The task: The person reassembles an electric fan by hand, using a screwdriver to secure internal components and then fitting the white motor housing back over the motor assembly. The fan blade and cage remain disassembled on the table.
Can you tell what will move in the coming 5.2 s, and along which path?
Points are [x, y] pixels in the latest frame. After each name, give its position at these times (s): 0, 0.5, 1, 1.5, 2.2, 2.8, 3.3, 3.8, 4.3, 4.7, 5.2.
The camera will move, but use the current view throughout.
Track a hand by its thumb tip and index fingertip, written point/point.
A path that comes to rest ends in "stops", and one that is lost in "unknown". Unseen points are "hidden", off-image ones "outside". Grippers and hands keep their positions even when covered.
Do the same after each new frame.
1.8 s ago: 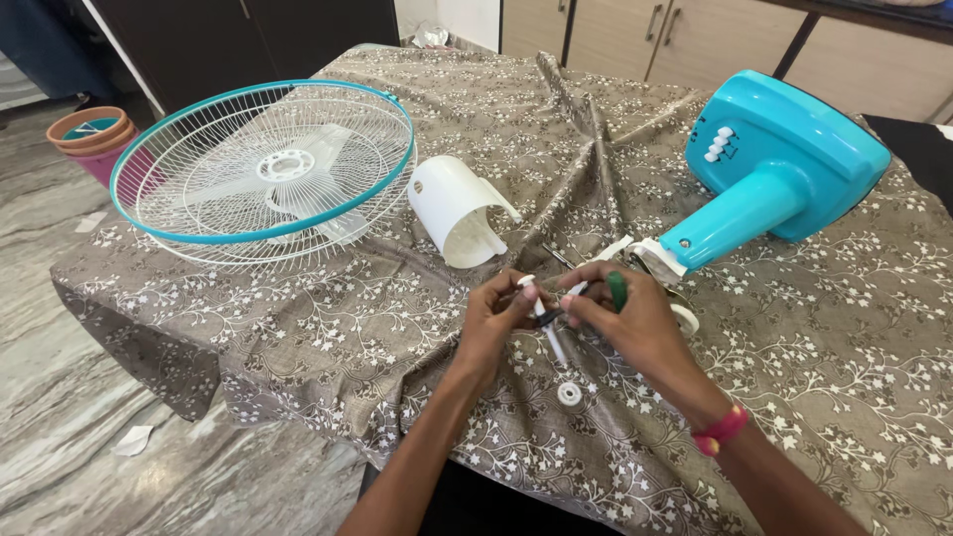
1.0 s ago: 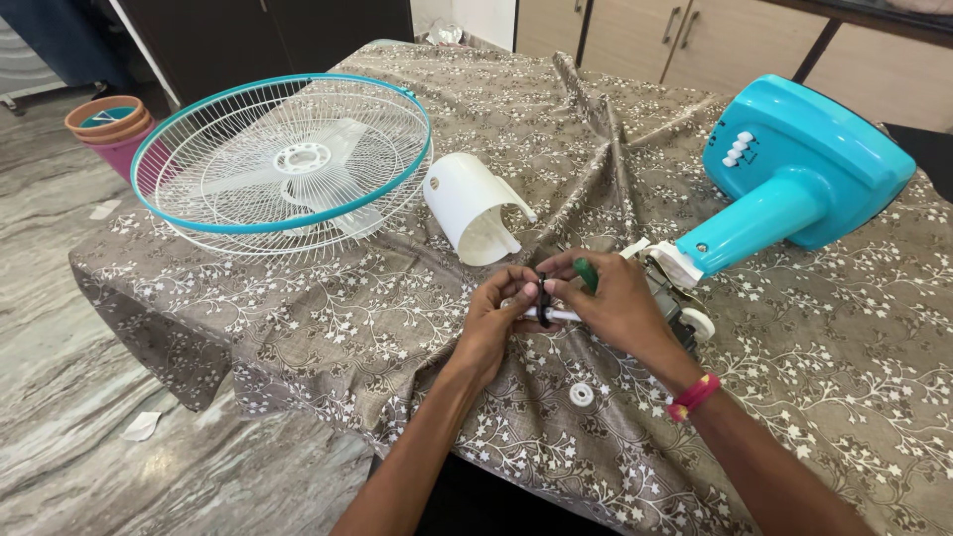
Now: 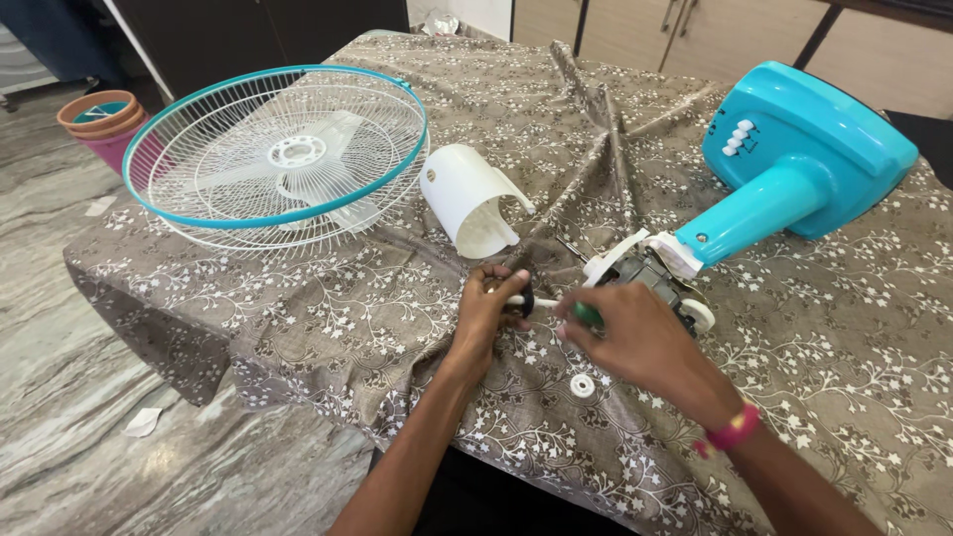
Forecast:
teal fan body with motor: [740, 213] [740, 213] [740, 213] [740, 213] [740, 213] [740, 213] [740, 213] [745, 211] [733, 207] [723, 201] [734, 205]
green-handled screwdriver: [587, 314] [601, 353] [635, 313] [631, 319] [625, 331] [624, 329] [745, 293] [720, 313] [704, 294] [706, 287] [728, 287]
white oscillation pin with black gearbox cover: [527, 301] [521, 280] [541, 297] [545, 300] [564, 314] [563, 318] [543, 308] [546, 301] [561, 312] [610, 338] [644, 338]
small white plastic gear: [582, 386] [571, 353] [598, 299] [591, 304] [578, 319] [577, 322] [555, 309] [559, 300] [574, 310] [623, 334] [658, 329]
left hand: [521, 277]/[507, 274] [503, 272]/[513, 263] [542, 301]/[543, 255] [551, 308]/[557, 268] [571, 332]/[574, 281] [588, 342]/[579, 289] [568, 320]/[554, 272] [566, 308]/[550, 271] [577, 322]/[565, 292] [628, 349]/[608, 321] [666, 348]/[643, 319]
right hand: [564, 333]/[563, 318] [568, 369]/[555, 336] [595, 312]/[605, 279] [591, 323]/[596, 288] [577, 337]/[586, 316] [592, 316]/[596, 342] [691, 341]/[705, 305] [692, 353]/[680, 316] [675, 301]/[665, 305] [672, 288]/[678, 303] [700, 280]/[691, 285]

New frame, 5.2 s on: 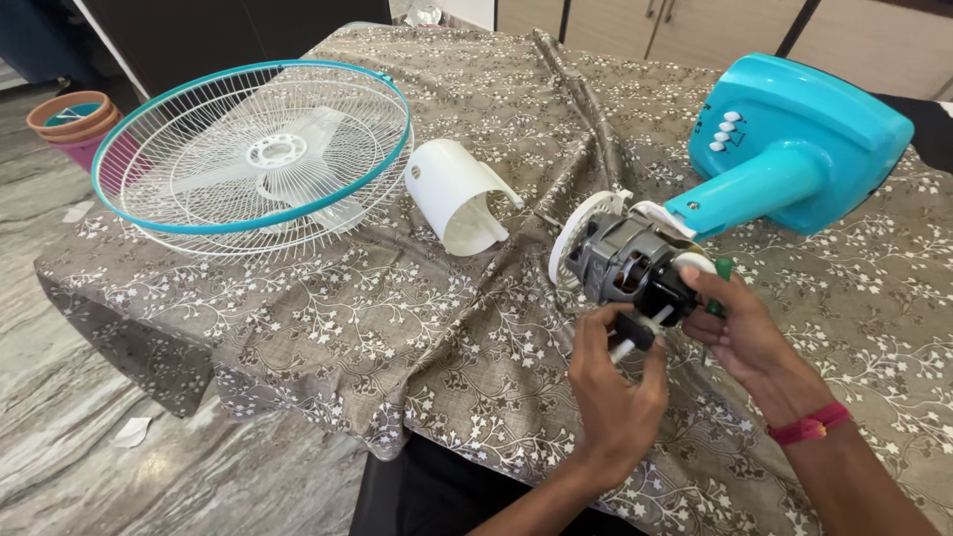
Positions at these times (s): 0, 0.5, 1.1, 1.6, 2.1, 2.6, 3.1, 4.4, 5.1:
teal fan body with motor: [727, 195] [736, 194] [737, 196] [734, 196] [725, 197] [717, 198] [694, 194] [638, 149] [640, 109]
green-handled screwdriver: [721, 278] [732, 278] [732, 284] [728, 283] [718, 285] [705, 291] [696, 290] [699, 300] [696, 229]
white oscillation pin with black gearbox cover: [636, 333] [650, 327] [665, 336] [658, 334] [660, 332] [644, 328] [638, 325] [642, 284] [652, 206]
small white plastic gear: [651, 325] [670, 319] [674, 320] [672, 318] hidden hidden hidden hidden hidden
left hand: [659, 344]/[635, 315] [681, 332]/[630, 300] [681, 347]/[658, 319] [678, 343]/[649, 308] [672, 348]/[649, 309] [640, 323]/[618, 308] [635, 339]/[619, 317] [622, 254]/[590, 230] [618, 187]/[592, 191]
right hand: [693, 273]/[684, 278] [708, 269]/[694, 281] [712, 271]/[696, 281] [706, 276]/[693, 287] [694, 286]/[682, 279] [675, 293]/[663, 294] [666, 297]/[663, 307] [656, 279]/[655, 248] [660, 206]/[666, 175]

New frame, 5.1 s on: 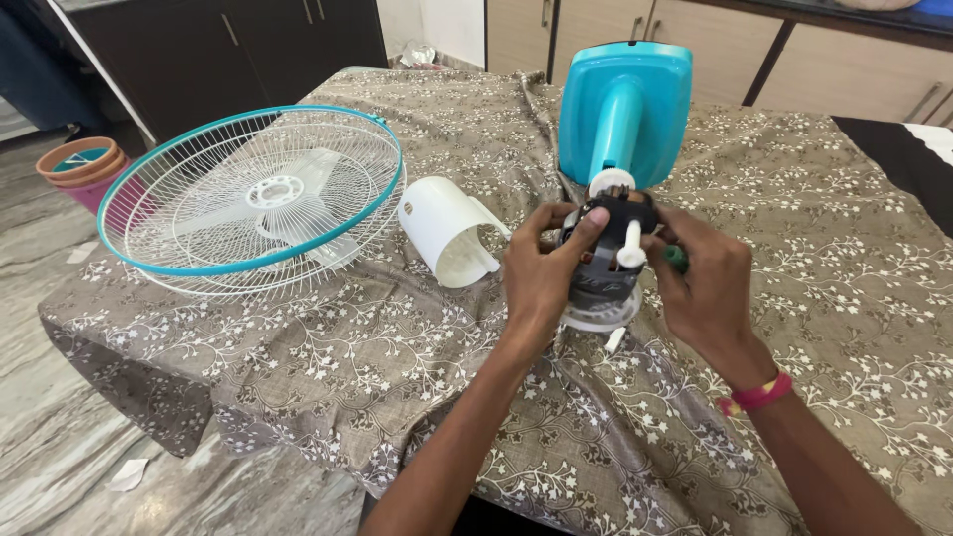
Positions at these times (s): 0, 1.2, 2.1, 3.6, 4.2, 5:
teal fan body with motor: [615, 149] [611, 162] [552, 189] [531, 215] stops
green-handled screwdriver: [675, 256] [641, 276] [605, 298] [612, 373] [582, 391] [594, 381]
white oscillation pin with black gearbox cover: [633, 235] [600, 265] [576, 304] [527, 345] stops
left hand: [599, 219]/[577, 221] [572, 255]/[561, 235] [559, 309]/[544, 288] [523, 327]/[508, 308] [523, 322]/[507, 314] [516, 326]/[511, 307]
right hand: [640, 235]/[644, 206] [616, 261]/[622, 227] [594, 292]/[583, 254] [588, 346]/[585, 333] [585, 392]/[560, 370] [575, 365]/[562, 350]

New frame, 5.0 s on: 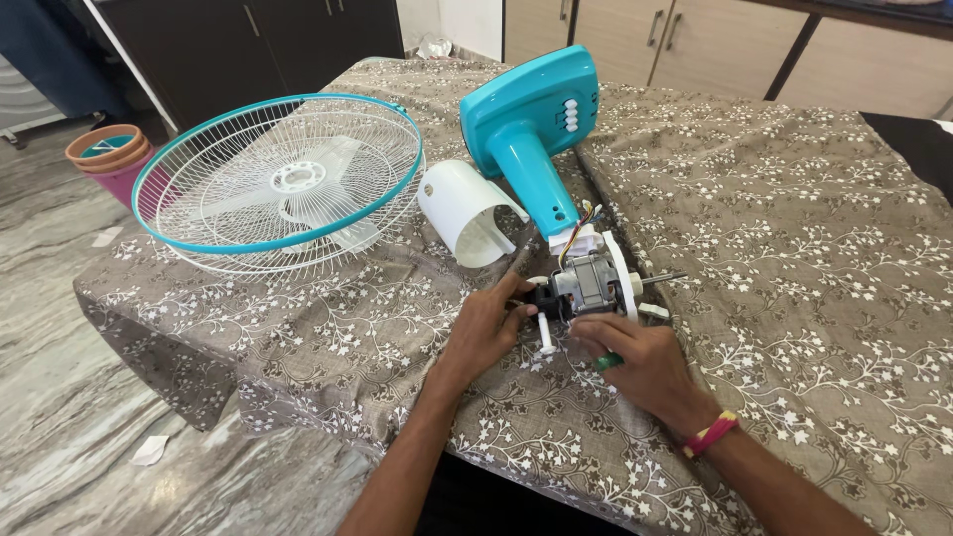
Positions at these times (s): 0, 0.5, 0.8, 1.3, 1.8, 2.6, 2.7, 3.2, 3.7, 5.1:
green-handled screwdriver: [608, 360] [580, 340] [573, 336] [575, 321] [640, 329] [585, 356] [584, 352] [577, 357] stops
left hand: [532, 308]/[528, 289] [534, 313]/[531, 288] [532, 314]/[529, 290] [550, 319]/[529, 293] [551, 313]/[532, 299] stops
right hand: [590, 345]/[577, 330] [565, 336]/[563, 320] [560, 328]/[556, 313] [560, 311]/[570, 290] [615, 331]/[624, 323] [593, 374]/[604, 381] [591, 373]/[604, 383] [589, 372]/[593, 385] [587, 374]/[593, 388] [581, 373]/[585, 382]

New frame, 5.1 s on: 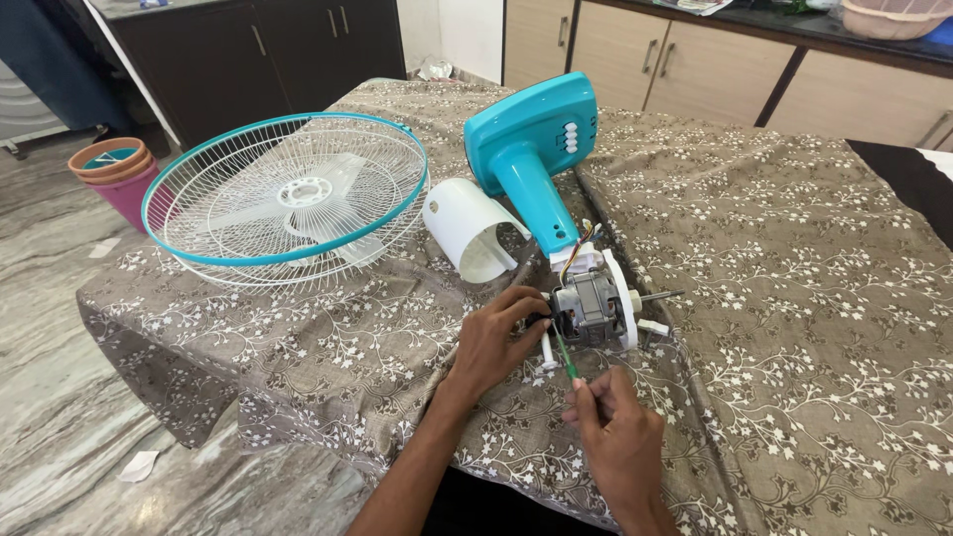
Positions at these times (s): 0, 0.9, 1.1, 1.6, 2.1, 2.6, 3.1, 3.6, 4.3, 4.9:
teal fan body with motor: [546, 216] [546, 216] [546, 216] [546, 216] [546, 216] [555, 214] [564, 207] stops
green-handled screwdriver: [572, 371] [573, 376] [569, 372] [577, 374] [589, 351] [581, 352] [625, 327] stops
white oscillation pin with black gearbox cover: [545, 342] [545, 342] [545, 342] [545, 342] [545, 342] [553, 327] [598, 304] stops
left hand: [547, 324]/[543, 312] [547, 324]/[544, 310] [547, 324]/[545, 310] [518, 304]/[528, 299] [512, 343]/[520, 311] [463, 314]/[471, 297] [452, 315]/[456, 292] [548, 333]/[543, 319] [543, 318]/[551, 312] [559, 319]/[558, 320]
right hand: [579, 386]/[583, 396] [587, 375]/[572, 363] [570, 366]/[565, 366] [583, 361]/[559, 368] [581, 352]/[589, 377] [552, 369]/[551, 361] [604, 344]/[591, 335] [606, 347]/[585, 337] stops

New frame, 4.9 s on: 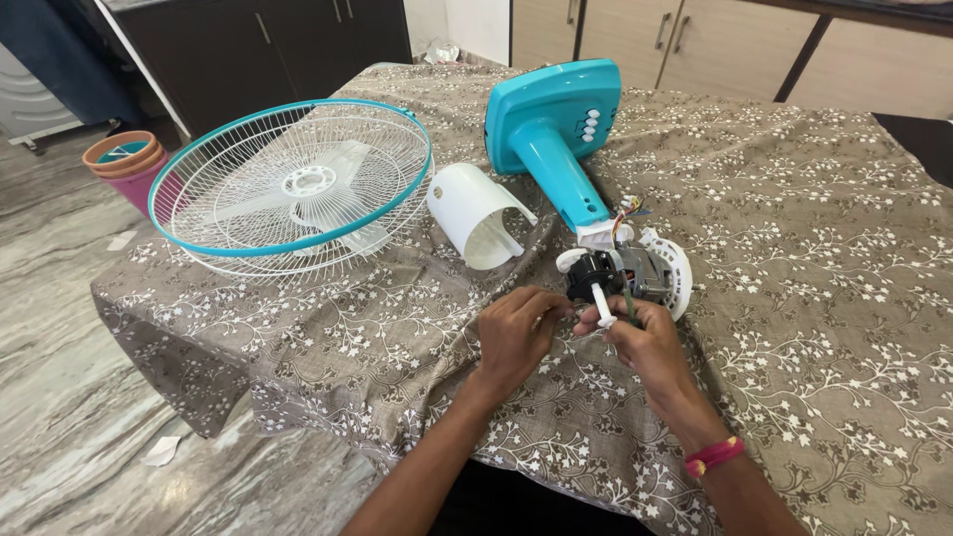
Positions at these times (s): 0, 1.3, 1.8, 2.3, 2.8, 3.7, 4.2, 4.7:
green-handled screwdriver: [630, 308] [629, 310] [622, 316] [625, 315] [601, 356] [591, 341] [593, 354] [596, 367]
left hand: [565, 306]/[565, 307] [566, 299]/[556, 290] [561, 299]/[561, 264] [562, 288]/[565, 262] [562, 287]/[567, 261] [567, 300]/[570, 260] [567, 303]/[571, 266] [565, 307]/[571, 270]
right hand: [608, 329]/[589, 319] [607, 331]/[586, 318] [603, 338]/[579, 321] [599, 330]/[582, 319] [600, 381]/[582, 355] [594, 345]/[589, 336] [604, 335]/[588, 330] [597, 337]/[575, 341]

